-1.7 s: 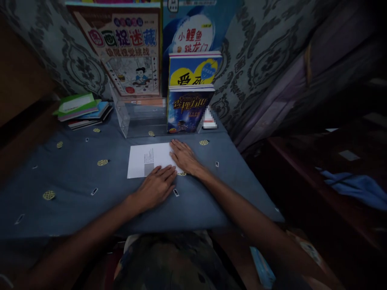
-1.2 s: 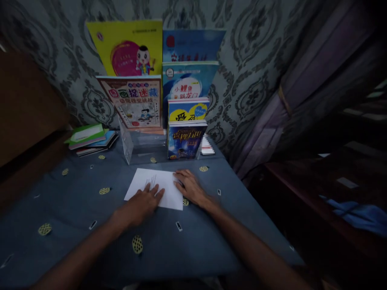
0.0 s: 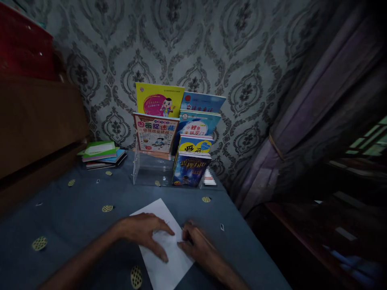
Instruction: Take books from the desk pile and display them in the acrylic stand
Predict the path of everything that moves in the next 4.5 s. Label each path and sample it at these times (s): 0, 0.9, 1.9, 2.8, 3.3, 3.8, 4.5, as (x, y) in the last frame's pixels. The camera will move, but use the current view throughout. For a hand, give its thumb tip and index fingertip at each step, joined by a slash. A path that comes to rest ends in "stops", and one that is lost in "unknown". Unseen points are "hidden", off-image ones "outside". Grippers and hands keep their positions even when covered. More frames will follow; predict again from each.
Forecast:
white booklet with a grey patch: (162, 240) (157, 227) (152, 125) (154, 133) stops
left hand: (166, 269)/(175, 238) (156, 205)/(149, 212) (137, 124)/(135, 131) (139, 134)/(138, 137) (140, 132)/(139, 131) stops
right hand: (183, 244)/(185, 241) (180, 226)/(179, 216) (171, 130)/(167, 132) (171, 138)/(168, 134) (172, 136)/(172, 126) (172, 135)/(170, 127) (171, 137)/(175, 122)

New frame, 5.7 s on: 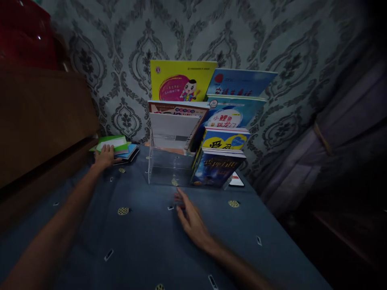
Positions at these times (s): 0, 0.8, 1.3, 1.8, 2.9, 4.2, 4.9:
green picture puzzle book: (111, 144) (112, 144) (111, 151) hidden (158, 225) (165, 223) (167, 226)
left hand: (125, 155)/(115, 146) (112, 155)/(112, 151) (107, 161)/(111, 159) unknown
right hand: (179, 208)/(176, 188) (177, 209)/(171, 198) (176, 209)/(169, 203) (177, 209)/(171, 199) (183, 208)/(176, 195) (180, 213)/(178, 197) (182, 214)/(180, 198)

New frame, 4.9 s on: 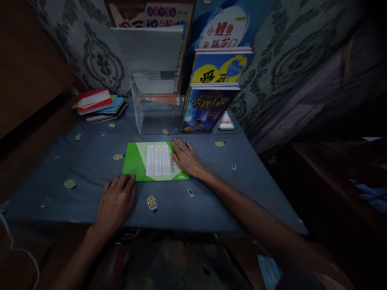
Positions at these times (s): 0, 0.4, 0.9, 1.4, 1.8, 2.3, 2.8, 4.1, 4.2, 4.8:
green picture puzzle book: (155, 160) (166, 171) (165, 165) (167, 165) (166, 165) (167, 162) (168, 163) (166, 164) stops
left hand: (133, 184)/(135, 176) (142, 172)/(142, 165) (153, 153)/(155, 143) (152, 153)/(155, 143) (156, 152)/(157, 141) (183, 186)/(193, 175) (182, 199)/(196, 183) (161, 149)/(166, 140) stops
right hand: (172, 154)/(171, 143) (191, 180)/(188, 169) (180, 184)/(174, 181) (164, 150)/(164, 140) (183, 147)/(180, 139) (184, 146)/(180, 138) (184, 147)/(180, 139) (147, 198)/(139, 183) (150, 196)/(145, 178) (177, 149)/(176, 139)

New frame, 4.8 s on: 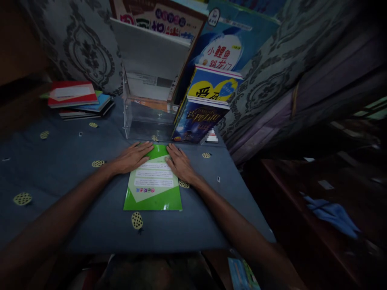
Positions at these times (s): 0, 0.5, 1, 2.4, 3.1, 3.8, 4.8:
green picture puzzle book: (154, 176) (154, 176) (153, 176) (154, 213) (170, 159) (162, 179) (159, 184)
left hand: (150, 157)/(155, 147) (149, 158)/(155, 147) (150, 157)/(155, 147) (152, 185)/(160, 170) (121, 139)/(149, 144) (145, 153)/(144, 153) (139, 162)/(142, 157)
right hand: (166, 158)/(165, 147) (166, 158)/(165, 147) (166, 158)/(165, 147) (178, 249)/(166, 229) (203, 162)/(195, 168) (183, 155)/(184, 166) (162, 163)/(152, 152)

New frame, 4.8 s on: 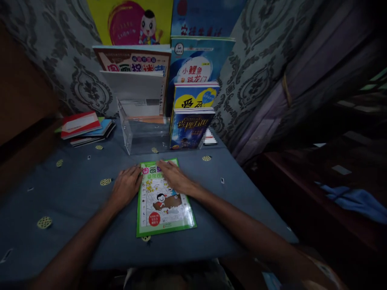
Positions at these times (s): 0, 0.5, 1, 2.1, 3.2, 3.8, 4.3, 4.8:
green picture puzzle book: (163, 195) (163, 195) (163, 194) (162, 193) (135, 196) (136, 191) (138, 188) (148, 188)
left hand: (142, 175)/(144, 171) (144, 176)/(148, 169) (178, 192)/(186, 185) (148, 171)/(153, 162) (162, 183)/(161, 173) (163, 188)/(161, 188) (165, 190)/(162, 187) (162, 191)/(163, 178)
right hand: (164, 174)/(153, 164) (175, 160)/(168, 155) (174, 161)/(168, 156) (157, 190)/(152, 180) (145, 229)/(140, 233) (184, 162)/(177, 164) (171, 180)/(164, 182) (165, 171)/(159, 164)

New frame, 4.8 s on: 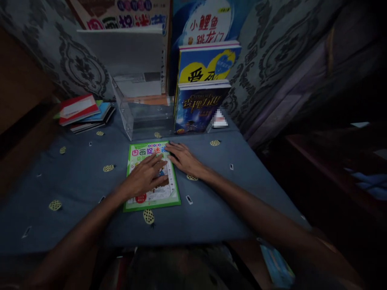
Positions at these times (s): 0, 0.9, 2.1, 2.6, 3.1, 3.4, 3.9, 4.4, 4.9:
white booklet with a grey patch: (130, 64) (130, 64) (130, 64) (130, 64) (130, 64) (130, 64) (130, 56) (134, 56) (133, 58)
green picture puzzle book: (151, 174) (151, 172) (153, 176) (158, 176) (153, 160) stops
left hand: (166, 178)/(167, 164) (164, 205)/(168, 194) (135, 159)/(136, 151) unknown
right hand: (168, 156)/(162, 149) (165, 176)/(162, 159) (162, 159)/(166, 144) (162, 152)/(165, 140) (167, 145)/(165, 141) (170, 149)/(165, 149) (171, 152)/(165, 155) stops

